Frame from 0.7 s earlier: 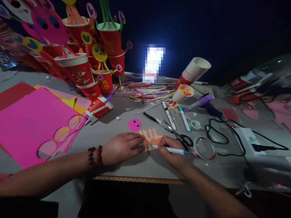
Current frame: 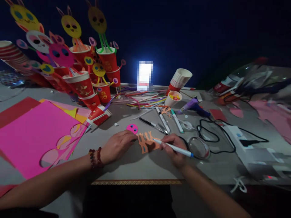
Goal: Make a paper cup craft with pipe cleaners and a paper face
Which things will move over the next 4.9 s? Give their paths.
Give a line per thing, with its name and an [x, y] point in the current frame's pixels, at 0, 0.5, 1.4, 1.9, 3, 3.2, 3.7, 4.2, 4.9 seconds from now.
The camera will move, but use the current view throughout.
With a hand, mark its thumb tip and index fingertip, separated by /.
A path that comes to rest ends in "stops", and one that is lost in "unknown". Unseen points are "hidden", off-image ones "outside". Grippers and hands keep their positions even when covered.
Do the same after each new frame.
white marker with blue end: [174, 147] [177, 157] [159, 176] hidden [150, 121] stops
blue marker cap: hidden [131, 147] [134, 163] [125, 214] [139, 119] stops
orange paper piece with cutouts: [148, 143] [150, 148] [150, 148] [150, 148] [149, 143] [150, 144] [152, 149] [152, 152] [145, 137]
black-handled scissors: [172, 136] [172, 136] [172, 136] [172, 136] [172, 136] [172, 136] [172, 136] [172, 136] [183, 139]
left hand: [132, 141]/[138, 138] [132, 152]/[139, 144] [137, 175]/[147, 156] outside/[152, 198] [135, 159]/[138, 145] [139, 154]/[141, 141] [137, 151]/[138, 145] [142, 151]/[140, 160] [135, 138]/[137, 141]
right hand: [162, 142]/[163, 144] [166, 151]/[165, 152] [148, 167]/[143, 168] unknown

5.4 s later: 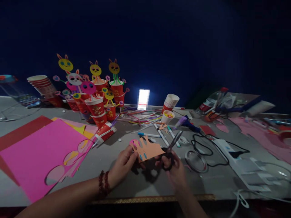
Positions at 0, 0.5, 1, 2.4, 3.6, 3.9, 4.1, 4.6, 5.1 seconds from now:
orange paper piece with cutouts: [148, 149] [142, 145] [140, 143] [140, 144] [141, 145] [142, 146] [143, 147] [144, 149] [145, 149]
black-handled scissors: [170, 150] [163, 145] [145, 167] [143, 165] [145, 164] [146, 165] [147, 166] [149, 168] [150, 168]
left hand: [139, 152]/[140, 156] [136, 147]/[143, 161] [133, 147]/[139, 161] [131, 149]/[133, 159] [134, 148]/[138, 162] [135, 149]/[139, 163] [135, 149]/[140, 161] [138, 149]/[144, 164] [139, 149]/[144, 163]
right hand: [159, 157]/[162, 156] [156, 152]/[160, 152] [143, 177]/[144, 177] [138, 172]/[140, 172] [142, 173]/[149, 179] [144, 174]/[151, 180] [144, 175]/[153, 181] [145, 176]/[157, 181] [146, 177]/[159, 182]

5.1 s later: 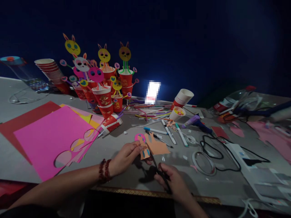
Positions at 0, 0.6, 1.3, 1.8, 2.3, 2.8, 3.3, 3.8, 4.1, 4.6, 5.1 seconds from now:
orange paper piece with cutouts: [153, 147] [153, 148] [155, 148] [160, 150] [165, 149] [164, 150] [163, 151] stops
black-handled scissors: [156, 166] [158, 167] [160, 168] [164, 169] [166, 170] [163, 171] [160, 170] stops
left hand: [146, 146]/[150, 160] [146, 147]/[150, 163] [149, 147]/[153, 165] [156, 148]/[158, 163] [159, 160]/[151, 163] [157, 158]/[149, 161] [155, 156]/[148, 160] stops
right hand: [151, 174]/[163, 179] [153, 175]/[167, 180] [156, 176]/[170, 182] [161, 178]/[173, 184] [161, 179]/[169, 183] [163, 185]/[163, 185] stops

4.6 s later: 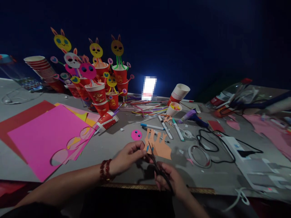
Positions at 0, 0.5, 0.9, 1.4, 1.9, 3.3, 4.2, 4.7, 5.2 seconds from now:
orange paper piece with cutouts: [157, 145] [157, 145] [156, 144] [157, 143] [155, 142] [153, 143] [152, 143] [153, 144] [151, 142]

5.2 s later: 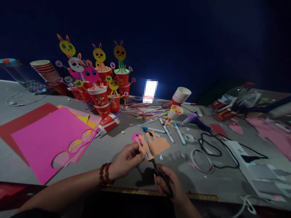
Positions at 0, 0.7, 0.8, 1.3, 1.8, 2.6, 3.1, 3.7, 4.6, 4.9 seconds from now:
black-handled scissors: [155, 166] [154, 165] [154, 166] [154, 165] [153, 165] [153, 164] [153, 164] [155, 166] [159, 172] [156, 169]
left hand: [148, 154]/[145, 157] [144, 148]/[143, 154] [144, 148]/[143, 154] [144, 148]/[142, 154] [144, 150]/[142, 154] [143, 150]/[141, 153] [143, 149]/[142, 153] [147, 151]/[144, 154] [149, 151]/[145, 155] [147, 149]/[144, 153]
right hand: [155, 178]/[159, 182] [155, 180]/[155, 180] [156, 180]/[155, 180] [155, 177]/[155, 180] [153, 177]/[155, 180] [151, 172]/[155, 178] [151, 171]/[155, 178] [152, 173]/[155, 179] [158, 183]/[161, 188] [154, 178]/[153, 180]

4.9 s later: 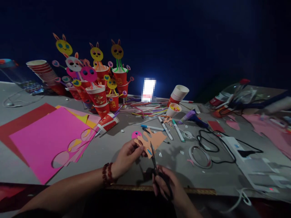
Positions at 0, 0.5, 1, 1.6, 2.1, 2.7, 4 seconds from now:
right hand: [154, 174]/[152, 176] [151, 172]/[151, 174] [152, 171]/[151, 174] [152, 172]/[153, 178] [153, 173]/[155, 178] [156, 176]/[158, 181] [156, 178]/[166, 183]

